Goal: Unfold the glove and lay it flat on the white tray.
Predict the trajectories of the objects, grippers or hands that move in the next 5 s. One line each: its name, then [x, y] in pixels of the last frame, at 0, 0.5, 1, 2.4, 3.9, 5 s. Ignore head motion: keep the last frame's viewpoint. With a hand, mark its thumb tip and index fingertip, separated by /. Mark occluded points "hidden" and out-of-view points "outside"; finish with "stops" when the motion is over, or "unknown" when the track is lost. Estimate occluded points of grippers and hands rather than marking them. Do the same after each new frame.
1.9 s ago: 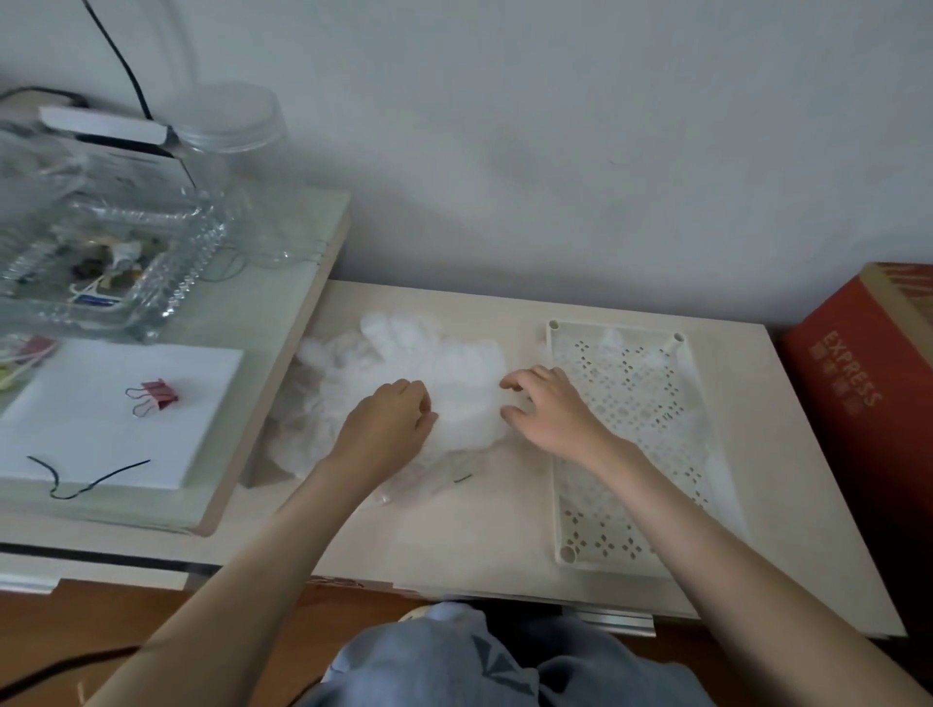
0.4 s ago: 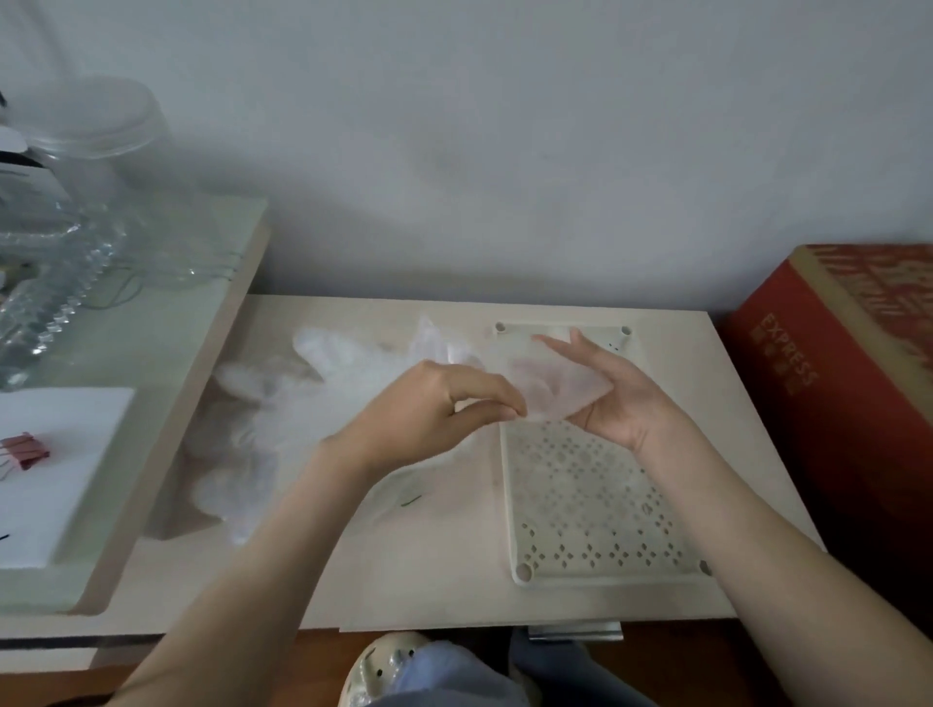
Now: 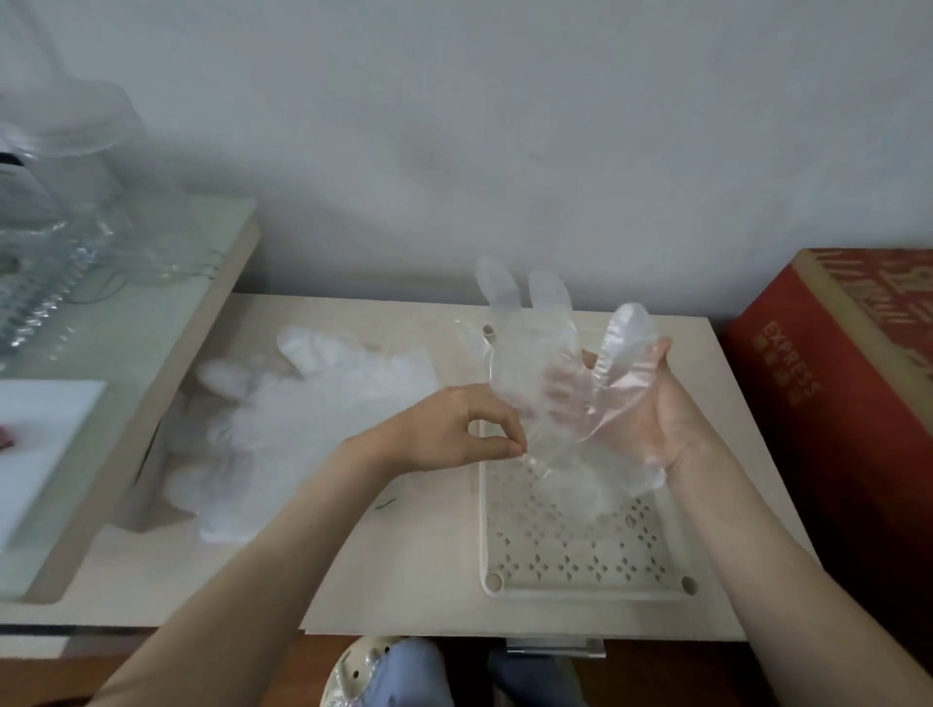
clear plastic glove: [561, 396] [575, 406] [561, 414] [564, 422] [553, 432] [557, 431]
left hand: [518, 447]/[524, 451] [522, 351]/[514, 333] [501, 373]/[489, 359] [446, 328]/[469, 382] [572, 445]/[550, 395] [591, 474]/[579, 400]
right hand: [644, 317]/[554, 353] [592, 392]/[578, 369] [593, 412]/[582, 397] [606, 404]/[602, 361] [603, 408]/[607, 386] [643, 414]/[663, 385]

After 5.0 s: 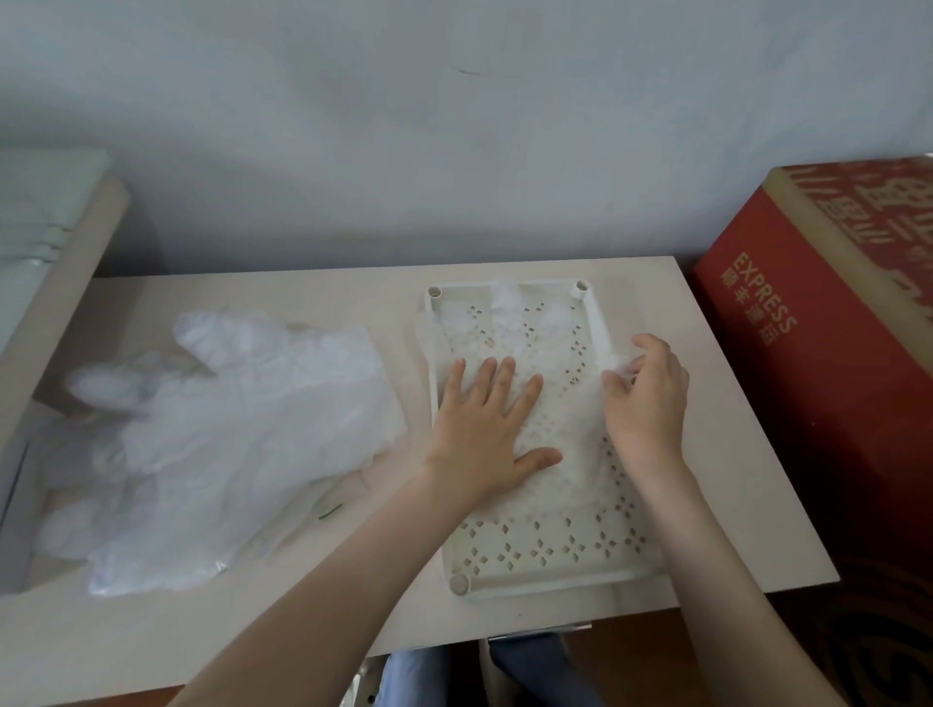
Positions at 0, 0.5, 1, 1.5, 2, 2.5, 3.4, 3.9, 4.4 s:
left hand: [563, 447]/[543, 364] [561, 459]/[545, 370] [562, 477]/[535, 376] [563, 484]/[551, 369] [622, 392]/[599, 383] [584, 378]/[581, 395] [570, 398]/[566, 377] [528, 415]/[516, 355] [536, 413]/[515, 353]
right hand: [614, 371]/[634, 336] [613, 361]/[624, 324] [540, 386]/[560, 345] [668, 379]/[639, 349] [612, 385]/[611, 370] [621, 384]/[615, 368] [656, 366]/[647, 333] [534, 394]/[543, 350] [543, 391]/[571, 347]

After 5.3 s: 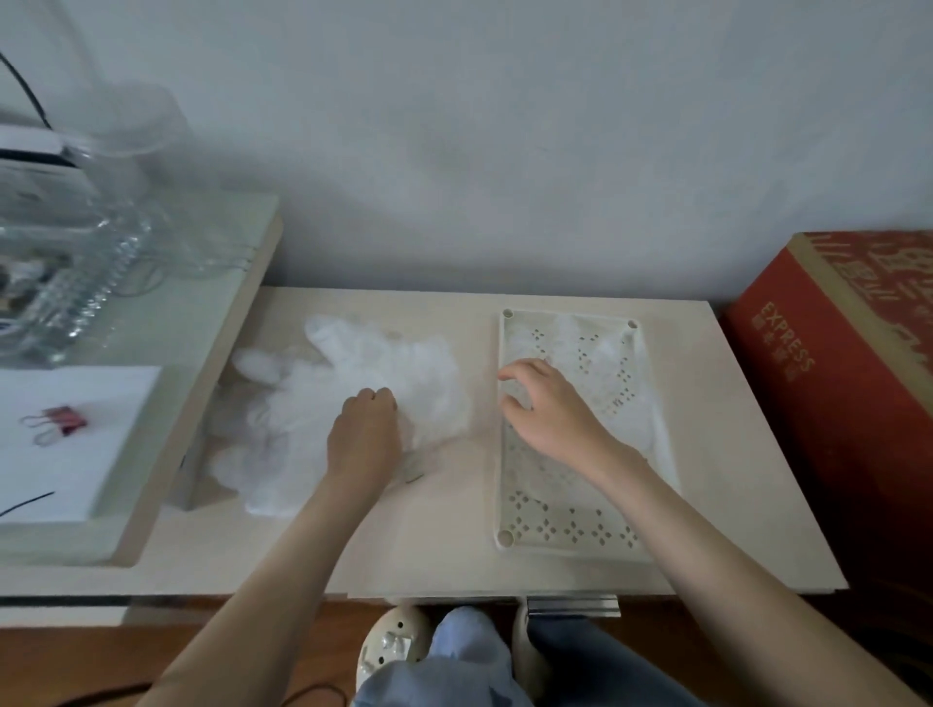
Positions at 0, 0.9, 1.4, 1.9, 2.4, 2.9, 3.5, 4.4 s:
clear plastic glove: [357, 408] [594, 415] [578, 415] [570, 403] [581, 408] stops
left hand: [374, 416]/[382, 414] [563, 386]/[573, 353] [529, 358]/[534, 367] [515, 351]/[523, 361] [586, 363]/[540, 348] [545, 386]/[545, 346] [542, 394]/[546, 350] [531, 397]/[513, 335]
right hand: [505, 391]/[495, 371] [606, 364]/[574, 353] [611, 353]/[573, 344] [582, 436]/[606, 337] [609, 399]/[609, 356] [594, 399]/[650, 325] [618, 354]/[604, 361] [615, 347]/[619, 307]

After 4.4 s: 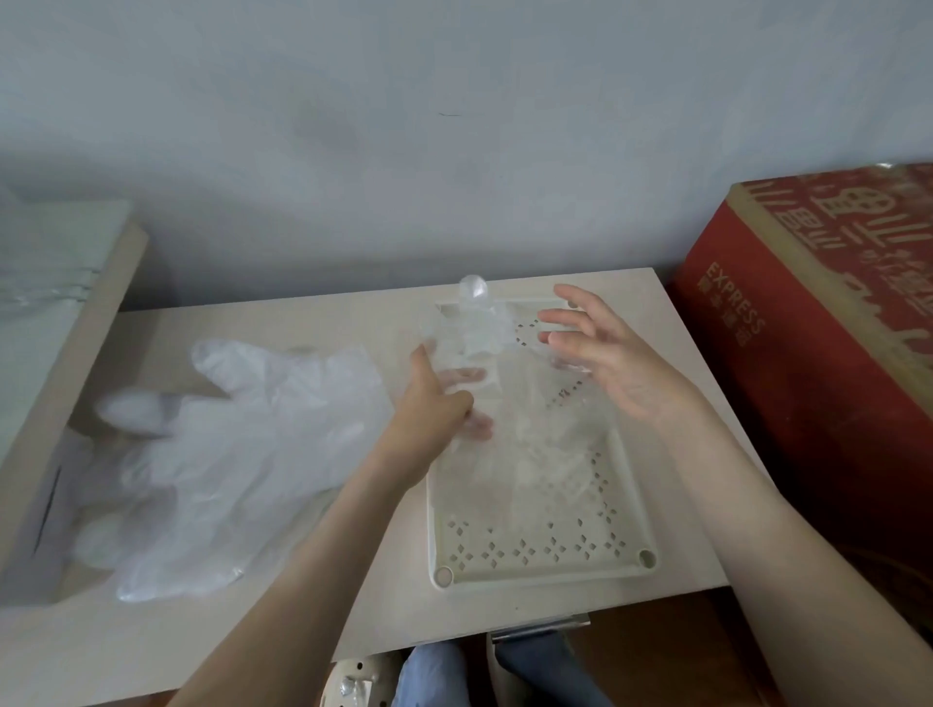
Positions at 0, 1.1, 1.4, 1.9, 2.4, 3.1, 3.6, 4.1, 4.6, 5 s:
clear plastic glove: [516, 411] [534, 444] [558, 448] [532, 424] [534, 436] [532, 436] [535, 420] [523, 426] [518, 425] [513, 428]
left hand: [462, 406]/[436, 336] [517, 426]/[494, 313] [503, 425]/[476, 326] [466, 398]/[424, 335] [459, 392]/[486, 369] [467, 378]/[482, 379] [473, 395]/[469, 375] [448, 360]/[449, 362] [429, 337]/[422, 345] [412, 355]/[422, 354]
right hand: [545, 339]/[549, 290] [561, 318]/[530, 361] [555, 357]/[521, 345] [527, 322]/[508, 302] [510, 364]/[496, 371] [504, 342]/[510, 344] [500, 321]/[491, 296] [482, 342]/[478, 328] [487, 345]/[482, 302] [447, 344]/[444, 317]

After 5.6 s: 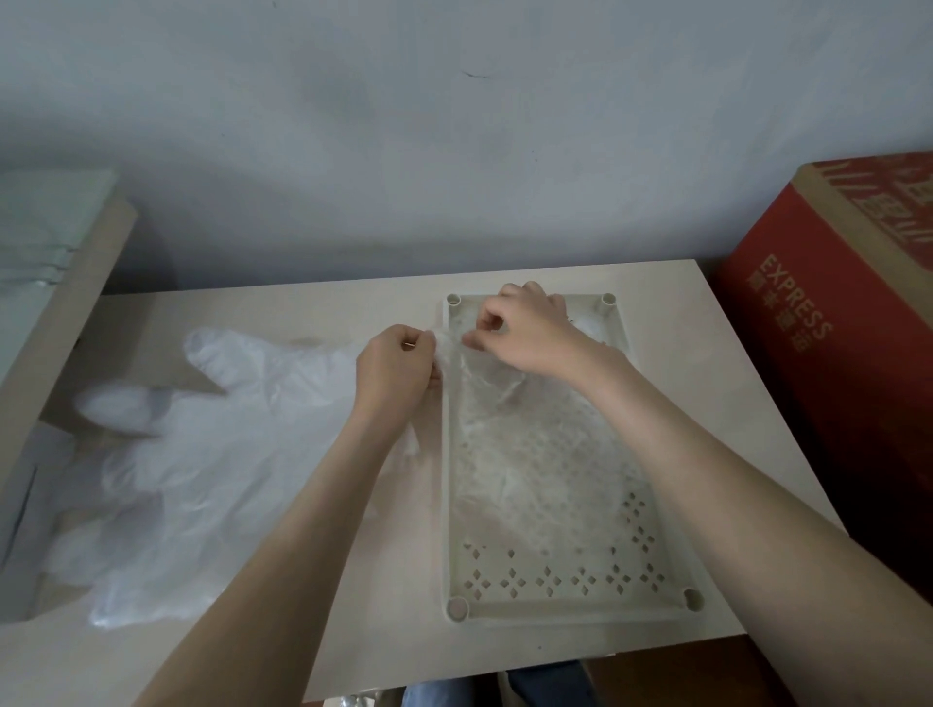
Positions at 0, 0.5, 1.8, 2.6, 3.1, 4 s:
left hand: [421, 332]/[431, 348] [431, 344]/[438, 357] [423, 342]/[431, 355] [477, 349]/[473, 369] [448, 359]/[451, 381] [537, 410]/[496, 349]
right hand: [459, 329]/[480, 335] [488, 347]/[480, 327] [535, 297]/[527, 306] [464, 339]/[468, 343] [518, 317]/[516, 319] [519, 380]/[499, 339]

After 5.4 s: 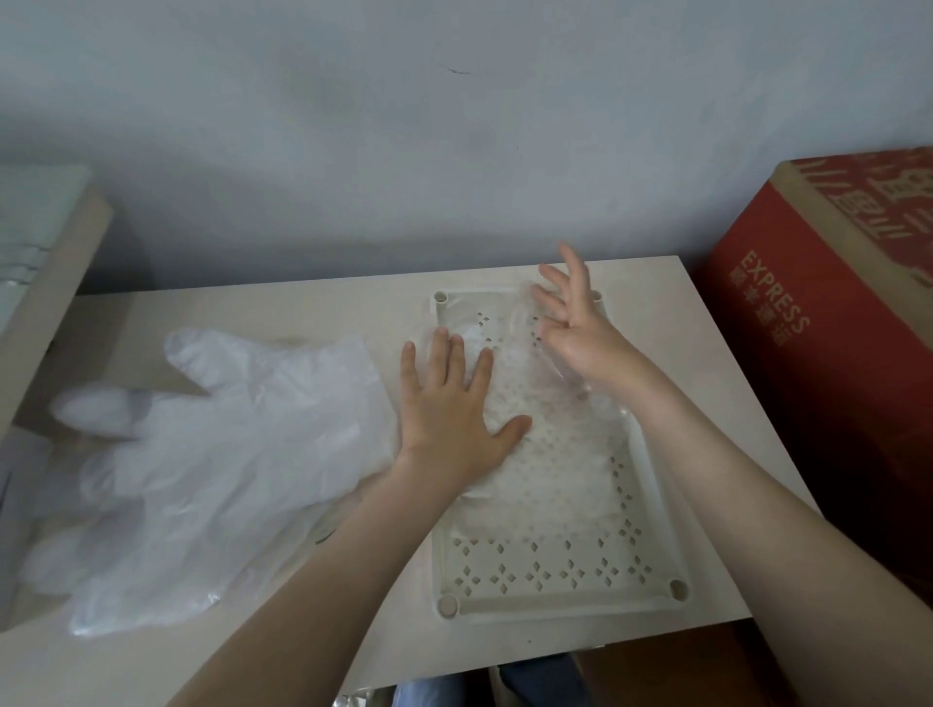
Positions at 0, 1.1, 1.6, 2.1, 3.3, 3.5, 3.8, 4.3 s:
left hand: [528, 408]/[487, 336] [537, 409]/[488, 333] [567, 431]/[543, 367] [571, 440]/[541, 365] [369, 424]/[339, 385] [344, 462]/[310, 442] [291, 433]/[291, 448] [279, 365]/[278, 370]
right hand: [549, 324]/[554, 246] [580, 355]/[599, 339] [596, 387]/[607, 383] [629, 364]/[645, 363] [544, 376]/[535, 312] [466, 388]/[456, 331] [414, 402]/[426, 337] [414, 293]/[382, 335]

